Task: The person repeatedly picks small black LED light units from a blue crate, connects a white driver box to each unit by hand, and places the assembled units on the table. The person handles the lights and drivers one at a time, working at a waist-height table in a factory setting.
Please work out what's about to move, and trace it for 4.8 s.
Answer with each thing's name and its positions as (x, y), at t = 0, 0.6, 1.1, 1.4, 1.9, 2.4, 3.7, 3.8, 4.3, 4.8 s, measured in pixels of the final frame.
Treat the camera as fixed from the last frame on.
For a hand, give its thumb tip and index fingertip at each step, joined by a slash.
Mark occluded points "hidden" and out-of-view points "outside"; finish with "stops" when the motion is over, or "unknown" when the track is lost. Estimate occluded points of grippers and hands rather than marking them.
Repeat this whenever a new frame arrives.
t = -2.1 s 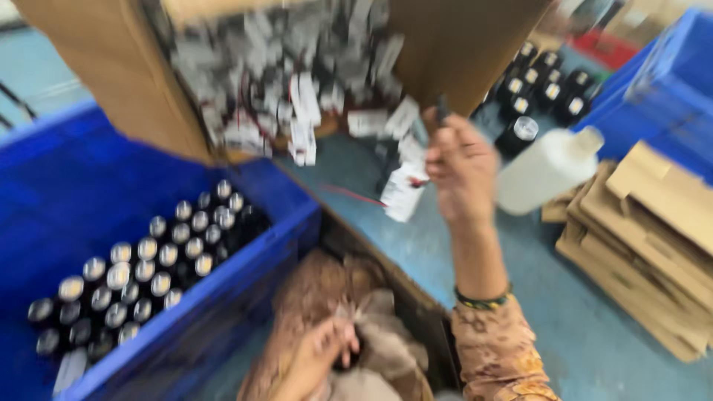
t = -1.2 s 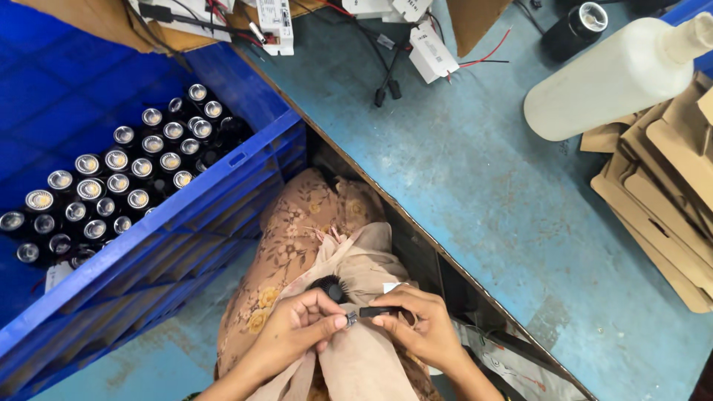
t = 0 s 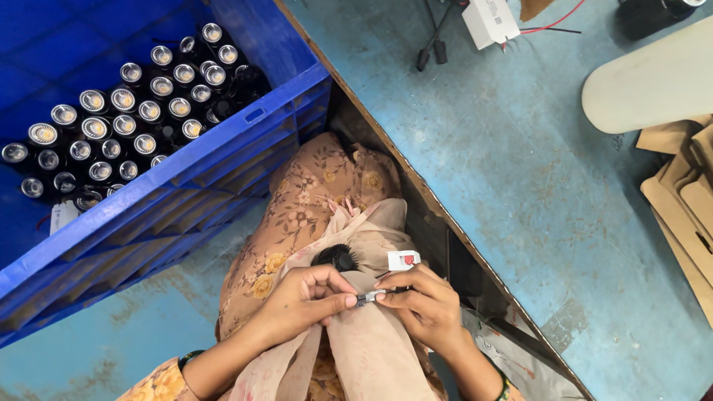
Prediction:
black LED light unit: (334, 260) (343, 251) (357, 240) (361, 240) (356, 240) (357, 235) (336, 234) (319, 242) (25, 195) (100, 244)
white driver box with wires: (403, 261) (401, 245) (395, 229) (396, 232) (388, 229) (381, 226) (329, 205) (298, 194) outside (90, 207)
left hand: (351, 302)/(350, 300) (361, 288)/(361, 287) (362, 266)/(363, 263) (366, 265)/(367, 263) (351, 265)/(342, 251) (350, 254)/(349, 234) (373, 215)/(367, 203) (355, 211)/(360, 207) (4, 136)/(43, 143) (90, 212)/(96, 221)
right hand: (382, 297)/(383, 298) (395, 288)/(389, 282) (393, 267)/(390, 261) (395, 267)/(389, 264) (369, 267)/(379, 267) (379, 254)/(388, 255) (301, 180)/(313, 184) (279, 159)/(291, 162) (150, 126)/(144, 93) (210, 161)/(215, 148)

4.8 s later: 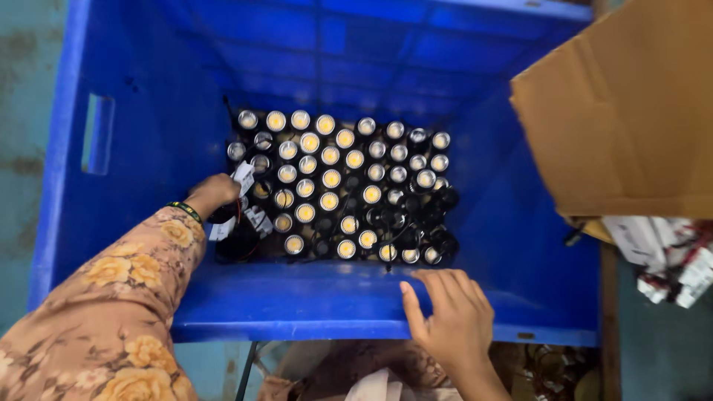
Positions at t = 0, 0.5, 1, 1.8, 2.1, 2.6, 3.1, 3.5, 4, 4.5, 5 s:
black LED light unit: (225, 209) (239, 245) hidden hidden hidden hidden hidden hidden hidden hidden hidden
white driver box with wires: (243, 178) (232, 216) (230, 210) (230, 210) hidden hidden hidden hidden hidden hidden hidden
black LED light unit: (284, 198) (284, 198) (284, 198) (284, 198) (266, 214) (259, 170) (391, 302) outside outside outside outside
left hand: (242, 184)/(236, 188) (247, 241)/(229, 239) (291, 225)/(304, 207) (282, 230)/(285, 216) (267, 235)/(268, 199) (245, 177)/(234, 157) (344, 264)/(365, 241) outside/(413, 398) (579, 344)/(602, 332) outside outside
right hand: (407, 284)/(417, 276) (409, 292)/(418, 285) (407, 295)/(415, 286) (398, 299)/(408, 288) (400, 284)/(409, 280) (397, 255)/(405, 254) (471, 358)/(480, 295) (493, 391)/(478, 364) (440, 382)/(432, 370) (427, 389)/(423, 374) outside/(436, 397)

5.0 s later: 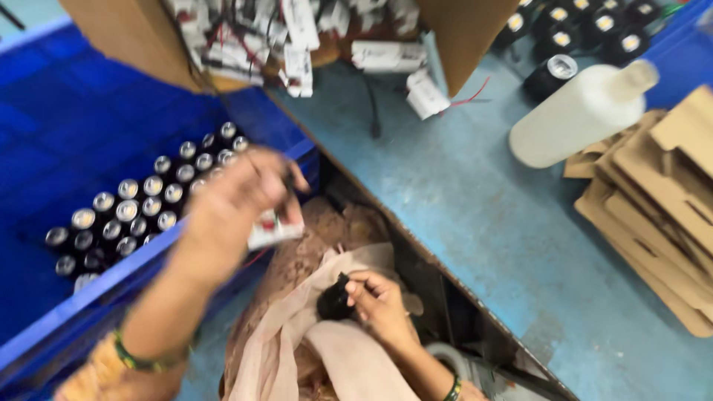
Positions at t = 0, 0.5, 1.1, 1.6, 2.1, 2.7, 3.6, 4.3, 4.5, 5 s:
black LED light unit: (335, 301) (360, 307) (366, 307) (366, 307) (367, 304) (362, 299) (354, 299) (351, 300) (349, 299) (335, 302)
white driver box with wires: (275, 232) (283, 273) (289, 306) (292, 305) (293, 306) (289, 301) (283, 294) (280, 295) (281, 293) (285, 247)
left hand: (274, 188)/(284, 184) (330, 316)/(333, 312) (337, 334)/(338, 329) (337, 339)/(341, 337) (341, 349)/(342, 341) (337, 341)/(340, 334) (337, 322)/(338, 319) (337, 320)/(321, 308) (337, 318)/(322, 305) (348, 332)/(341, 300)
right hand: (350, 286)/(345, 283) (371, 320)/(366, 313) (378, 339)/(378, 342) (376, 342)/(376, 345) (373, 353)/(374, 350) (368, 342)/(369, 340) (358, 324)/(361, 325) (356, 322)/(359, 325) (354, 319)/(357, 322) (355, 307)/(357, 308)

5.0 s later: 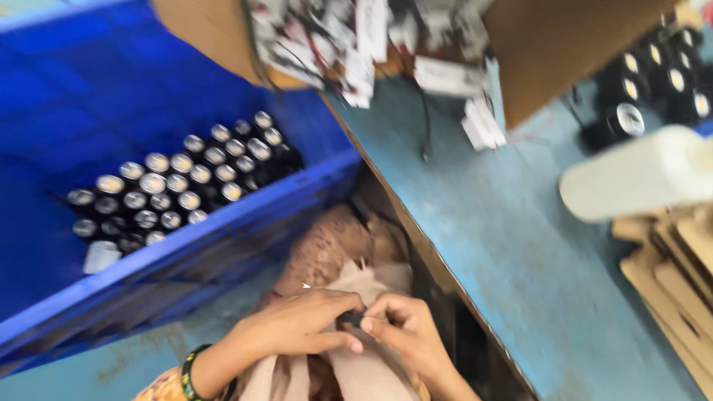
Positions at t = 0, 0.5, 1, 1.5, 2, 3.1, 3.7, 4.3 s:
black LED light unit: (352, 320) (368, 207) (252, 190) (86, 188) (78, 285) (106, 282) stops
white driver box with wires: (307, 251) (319, 207) (176, 188) (30, 152) (135, 270) (148, 254) (142, 262) (142, 262)
black LED light unit: hidden hidden (146, 253) (146, 253) (146, 253) (146, 253) (174, 249) (133, 215)
left hand: (361, 352)/(357, 317) (345, 260)/(307, 183) (225, 181)/(234, 144) (91, 167)/(93, 158) (114, 309)/(127, 293) (149, 285)/(159, 274) (213, 269)/(216, 262) (180, 252)/(170, 232)
right hand: (369, 326)/(371, 327) (374, 187)/(371, 188) (186, 109)/(192, 114) (203, 189)/(212, 173) (229, 206)/(234, 190) (228, 206)/(231, 197) (221, 214)/(224, 203) (215, 211)/(224, 204)

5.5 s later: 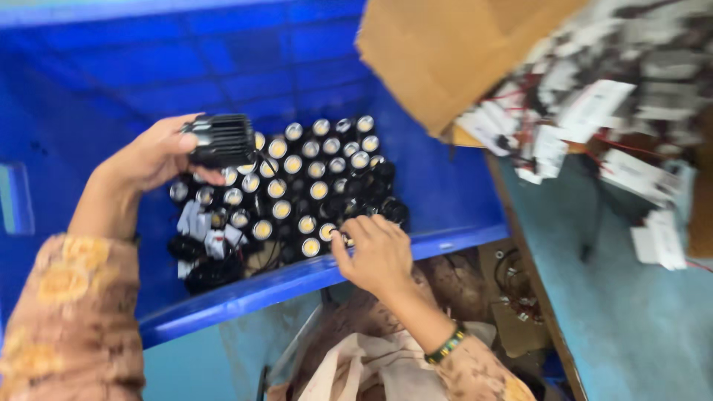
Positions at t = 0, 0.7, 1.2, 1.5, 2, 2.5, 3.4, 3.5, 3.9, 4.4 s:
black LED light unit: (219, 140) (435, 382) (418, 380) (419, 373) (422, 380) outside outside outside outside outside
white driver box with wires: (641, 178) (641, 178) (641, 178) (641, 178) (681, 322) (535, 346) (398, 368) (401, 366) (392, 366) (390, 365)
left hand: (195, 135)/(235, 125) (431, 371)/(440, 335) (467, 285)/(478, 269) (553, 212)/(562, 212) outside (433, 398)/(441, 386) outside outside outside outside
right hand: (335, 234)/(346, 235) (500, 330)/(477, 310) (433, 354)/(419, 334) (425, 352)/(420, 330) (428, 363)/(426, 348) outside outside outside outside outside

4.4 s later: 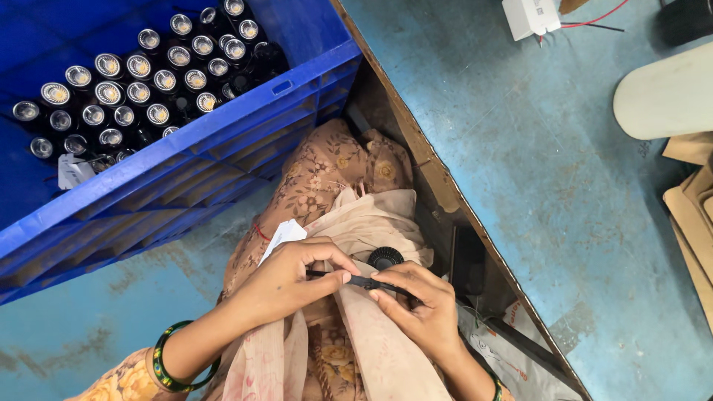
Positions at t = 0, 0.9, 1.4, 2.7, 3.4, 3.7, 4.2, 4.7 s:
black LED light unit: (385, 260) (382, 258) (380, 256) (346, 212) (350, 190) (310, 251) (31, 138) (69, 127)
white driver box with wires: (285, 236) (295, 240) (297, 240) (307, 207) (297, 215) (286, 214) outside (70, 175)
left hand: (345, 280)/(353, 276) (353, 281)/(359, 283) (354, 281)/(362, 279) (288, 219)/(292, 216) (218, 193)/(236, 213) (193, 250)/(215, 249) outside (38, 126)/(42, 138)
right hand: (375, 295)/(376, 275) (373, 295)/(376, 277) (373, 295)/(376, 278) (360, 250)/(366, 216) (272, 291)/(255, 224) (293, 277)/(278, 238) (320, 209)/(317, 190) (210, 100)/(210, 86)

